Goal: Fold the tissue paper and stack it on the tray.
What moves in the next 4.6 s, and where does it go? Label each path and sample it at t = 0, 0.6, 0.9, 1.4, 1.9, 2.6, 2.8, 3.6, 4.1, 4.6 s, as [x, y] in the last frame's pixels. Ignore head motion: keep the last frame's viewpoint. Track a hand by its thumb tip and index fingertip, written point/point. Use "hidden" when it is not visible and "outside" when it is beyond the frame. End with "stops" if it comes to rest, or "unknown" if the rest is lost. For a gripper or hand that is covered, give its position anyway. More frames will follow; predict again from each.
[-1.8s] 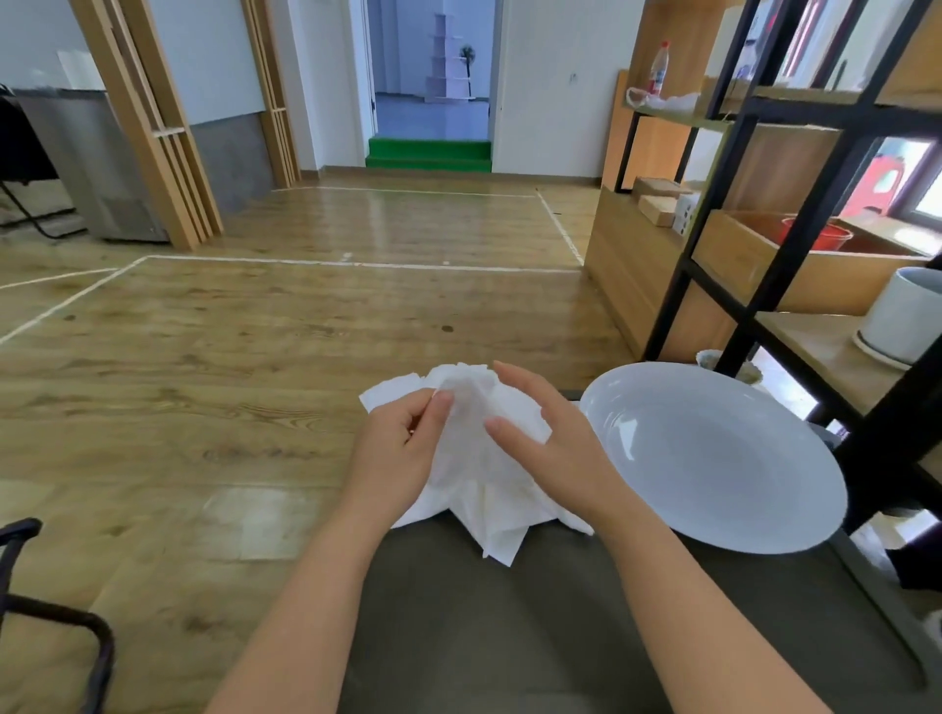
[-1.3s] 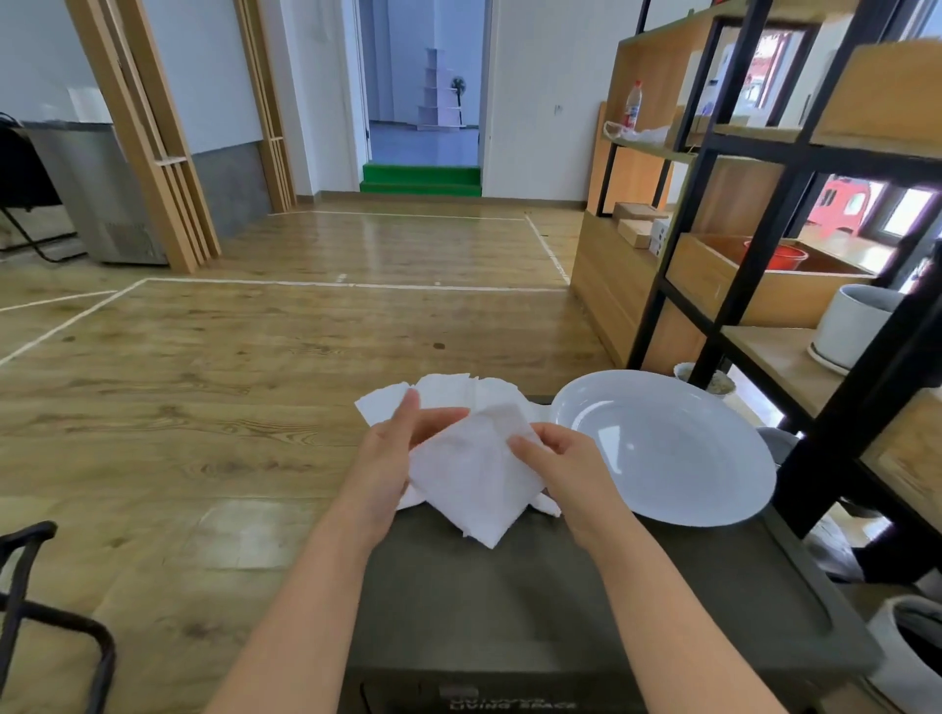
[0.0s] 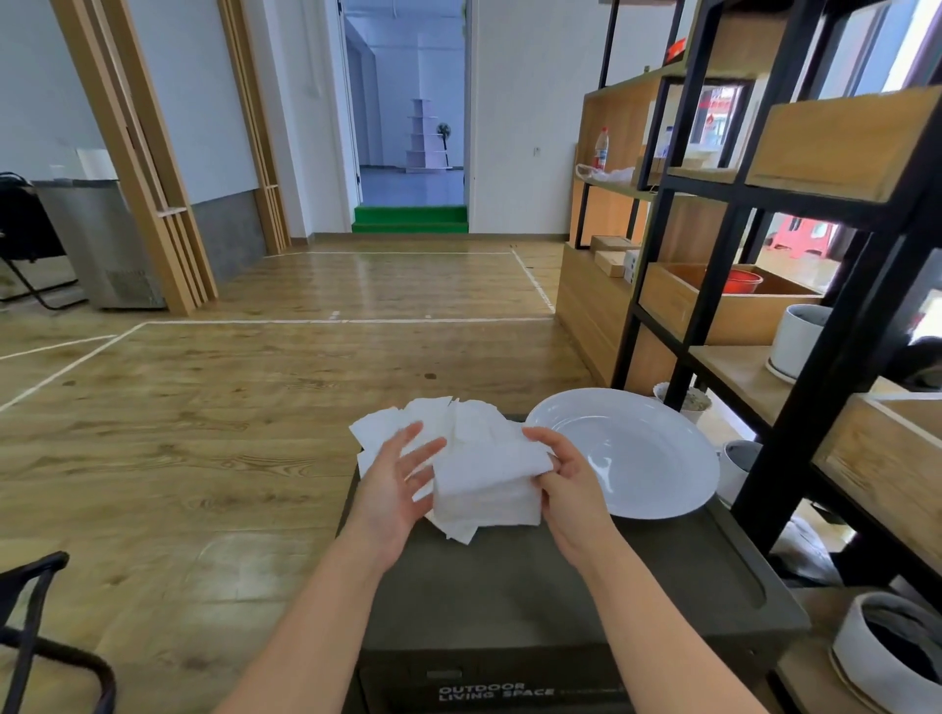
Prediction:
white tissue: [490, 474] [488, 525] [488, 531] [484, 524] [490, 541] [481, 566] [473, 577] [483, 578] [483, 578] hidden
white tissue: hidden hidden hidden hidden hidden hidden hidden [493, 447] [471, 504] [479, 561]
left hand: [411, 427]/[431, 420] [466, 476]/[478, 482] [462, 484]/[460, 476] [452, 475]/[469, 487] [449, 486]/[470, 505] [445, 527]/[436, 553] [440, 529]/[422, 521] [487, 430]/[487, 429] [429, 472]/[437, 489] [442, 545]/[439, 571]
right hand: [528, 468]/[513, 431] [530, 454]/[505, 458] [514, 489]/[505, 504] [520, 485]/[508, 490] [534, 467]/[510, 483] [513, 519]/[518, 546] [502, 531]/[513, 537] [524, 479]/[530, 469] [502, 472]/[495, 476] [515, 517]/[536, 551]

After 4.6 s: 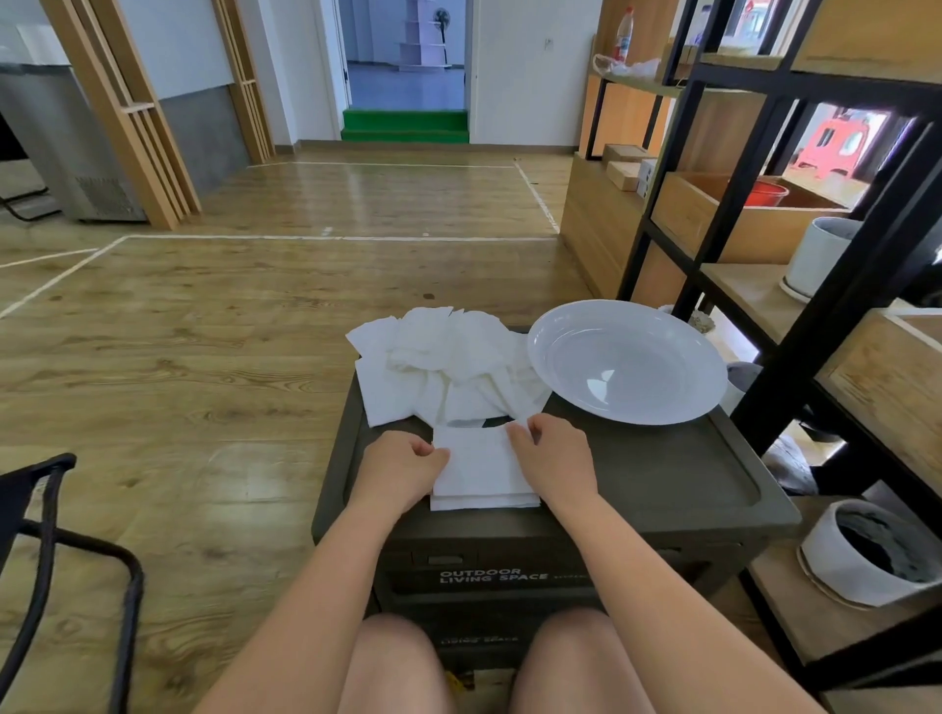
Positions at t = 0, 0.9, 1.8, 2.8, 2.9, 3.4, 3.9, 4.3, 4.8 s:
white tissue: hidden hidden [498, 359] [456, 342] [455, 330] [460, 322] [490, 309] [479, 394] [480, 464]
white tissue: hidden hidden hidden [446, 407] [439, 391] [427, 378] [432, 356] stops
left hand: [443, 446]/[440, 469] [446, 462]/[445, 438] [477, 348]/[477, 364] [422, 324]/[438, 326] [427, 312]/[442, 313] [436, 345]/[438, 321] [415, 328]/[382, 293] [447, 380]/[451, 397] [439, 453]/[432, 481]
right hand: [517, 421]/[538, 452] [506, 441]/[513, 421] [515, 412]/[511, 415] [490, 371]/[487, 299] [485, 336]/[489, 296] [491, 314]/[488, 314] [523, 297]/[521, 297] [504, 368]/[497, 369] [512, 425]/[522, 440]

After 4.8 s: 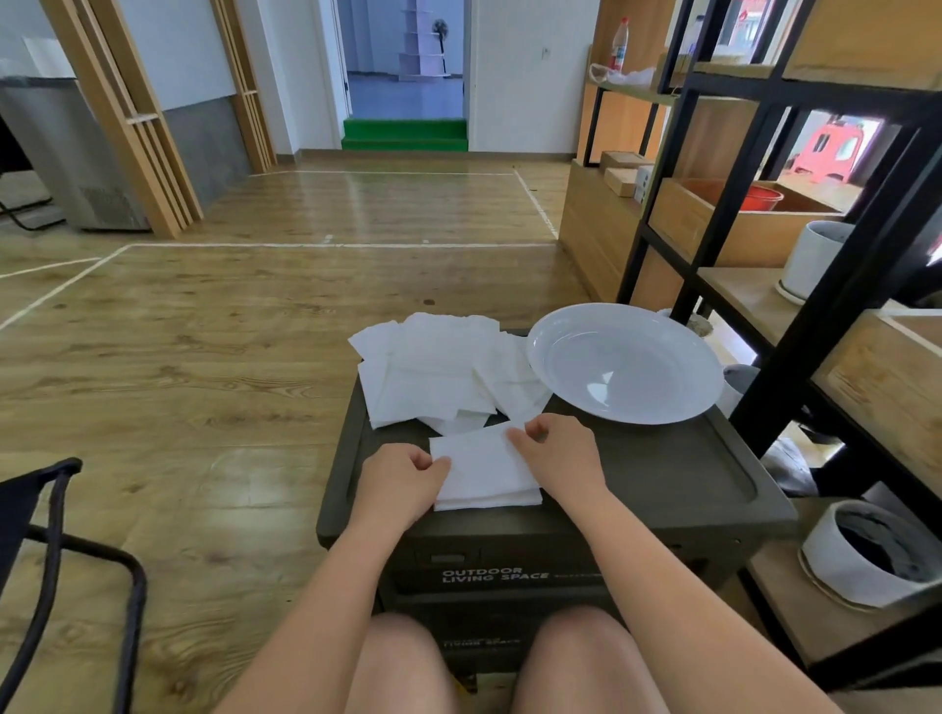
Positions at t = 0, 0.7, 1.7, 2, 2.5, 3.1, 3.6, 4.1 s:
white tissue: [439, 365] [439, 365] [436, 329] [431, 378] [469, 395] [497, 420] [480, 459] [479, 471]
left hand: [442, 453]/[434, 480] [444, 466]/[425, 460] [422, 313]/[418, 284] [382, 325]/[373, 319] [436, 375]/[440, 355] [455, 393]/[459, 396] [445, 429]/[444, 452] [442, 439]/[430, 443]
right hand: [513, 425]/[523, 439] [514, 441]/[535, 429] [466, 352]/[471, 359] [471, 347]/[456, 344] [496, 367]/[516, 317] [517, 374]/[513, 378] [514, 421]/[514, 440] [513, 433]/[519, 437]

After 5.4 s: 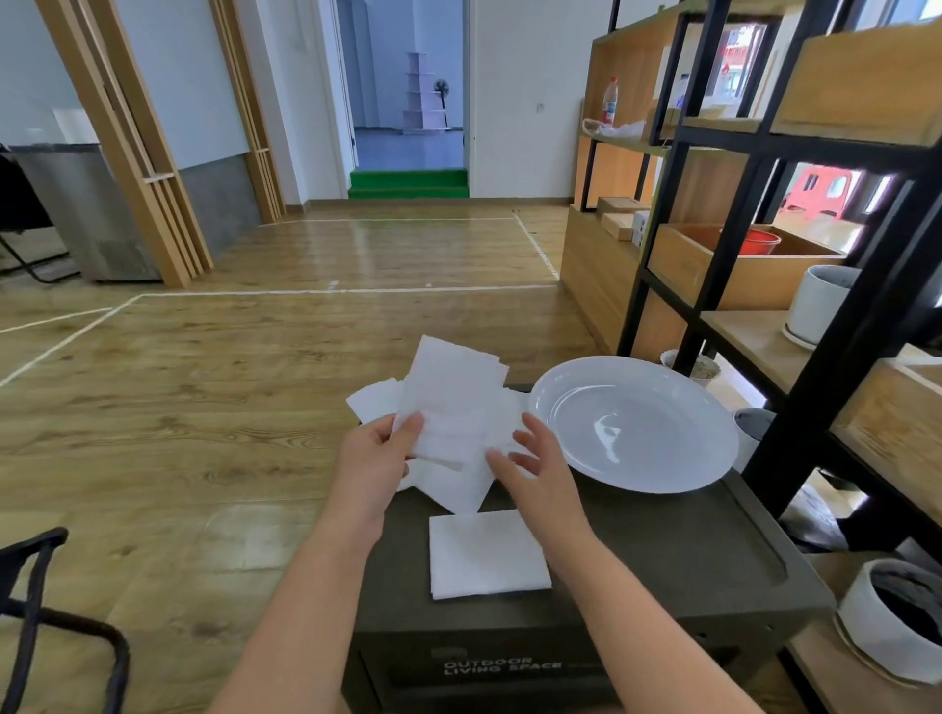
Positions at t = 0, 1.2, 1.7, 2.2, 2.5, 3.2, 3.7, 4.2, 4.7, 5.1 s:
white tissue: [450, 399] [482, 551] [475, 554] [483, 552] [483, 552] hidden hidden hidden hidden hidden
white tissue: hidden [426, 407] [426, 407] [432, 397] [442, 404] [483, 531] [482, 549] [485, 554] [480, 559] [486, 564]
left hand: [415, 413]/[432, 425] [431, 510]/[430, 515] [423, 489]/[427, 489] [449, 414]/[438, 429] [446, 418]/[447, 412] [445, 498]/[433, 537] [435, 514]/[431, 554] [445, 522]/[428, 539] [445, 504]/[457, 500] [441, 468]/[419, 476]
right hand: [479, 443]/[511, 409] [516, 507]/[528, 526] [511, 511]/[509, 509] [492, 469]/[492, 465] [498, 451]/[503, 426] [514, 482]/[536, 522] [518, 502]/[530, 522] [519, 510]/[539, 526] [500, 520]/[494, 518] [502, 520]/[494, 521]

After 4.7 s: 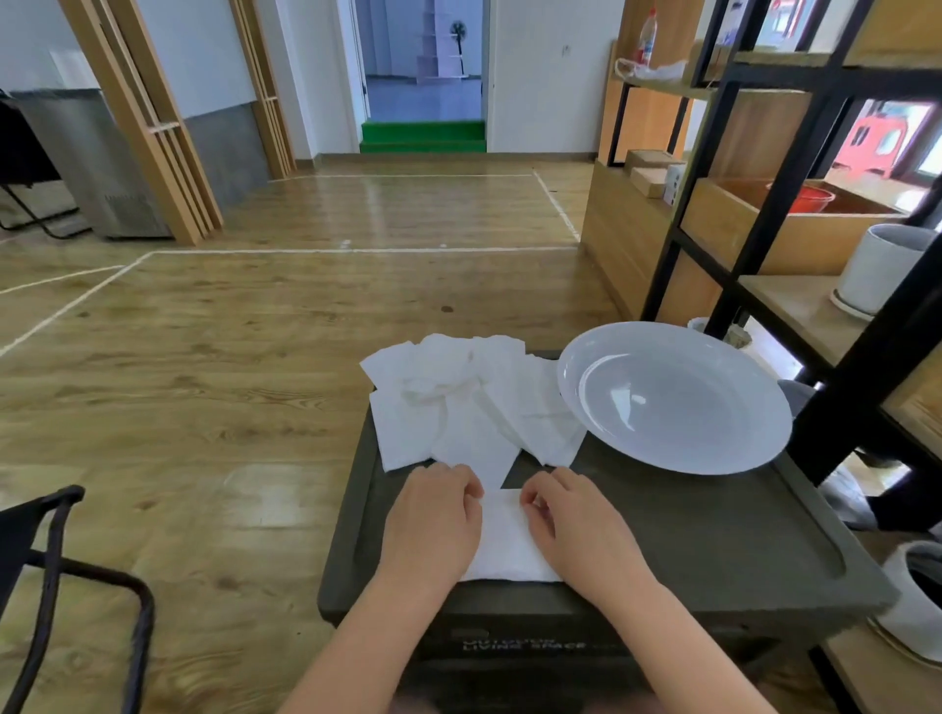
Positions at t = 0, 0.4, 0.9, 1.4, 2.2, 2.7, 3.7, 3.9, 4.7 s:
white tissue: [474, 442] [478, 439] [495, 421] [476, 445] [539, 485] [535, 479] [511, 492] [505, 503] [504, 529]
left hand: [467, 478]/[479, 474] [462, 439]/[439, 446] [460, 391]/[465, 380] [423, 385]/[389, 369] [456, 485]/[464, 498] [440, 455]/[468, 429] [459, 461]/[472, 492] [453, 471]/[460, 497] [456, 506]/[448, 533]
right hand: [526, 496]/[520, 494] [528, 497]/[520, 497] [528, 465]/[538, 442] [506, 415]/[505, 411] [577, 452]/[575, 477] [574, 451]/[559, 455] [545, 460]/[537, 468] [556, 469]/[553, 477] [555, 492]/[567, 490]

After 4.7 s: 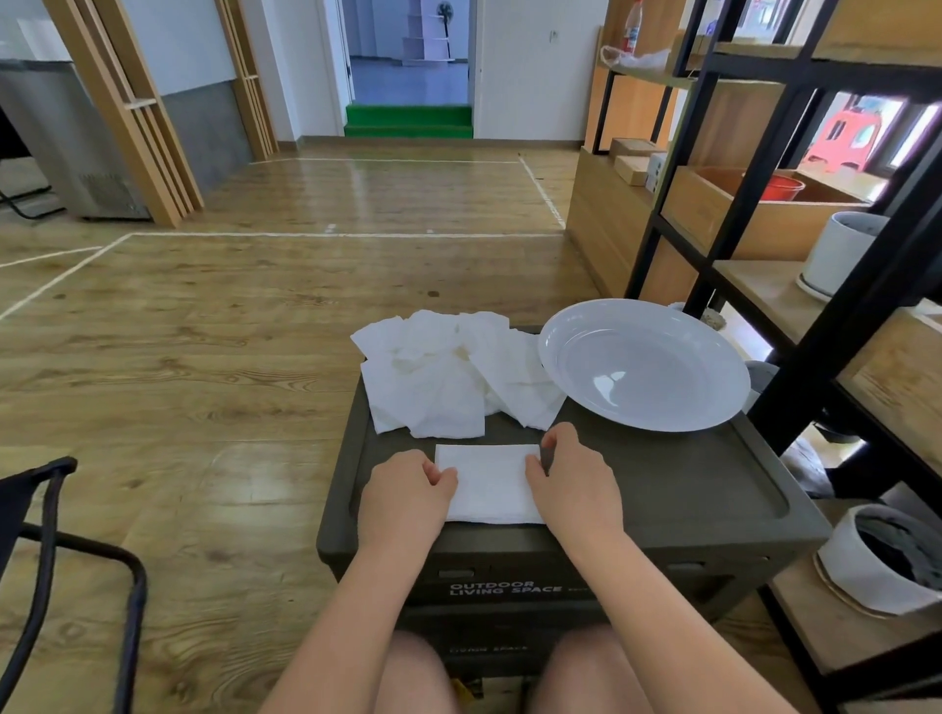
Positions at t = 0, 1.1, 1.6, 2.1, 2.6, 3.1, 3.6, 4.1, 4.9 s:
white tissue: [447, 397] [457, 393] [463, 381] [487, 394] [468, 407] [485, 427] [496, 458] [484, 479] [481, 484]
left hand: [444, 461]/[437, 484] [424, 391]/[418, 371] [440, 342]/[434, 308] [455, 394]/[467, 363] [432, 370]/[464, 365] [463, 386]/[468, 381] [450, 439]/[459, 464] [439, 455]/[434, 464] [452, 425]/[453, 433]
right hand: [535, 449]/[546, 447] [527, 429]/[538, 431] [500, 330]/[473, 351] [511, 345]/[503, 333] [492, 385]/[488, 368] [503, 385]/[497, 391] [534, 420]/[554, 458] [525, 446]/[531, 450] [521, 445]/[522, 446]

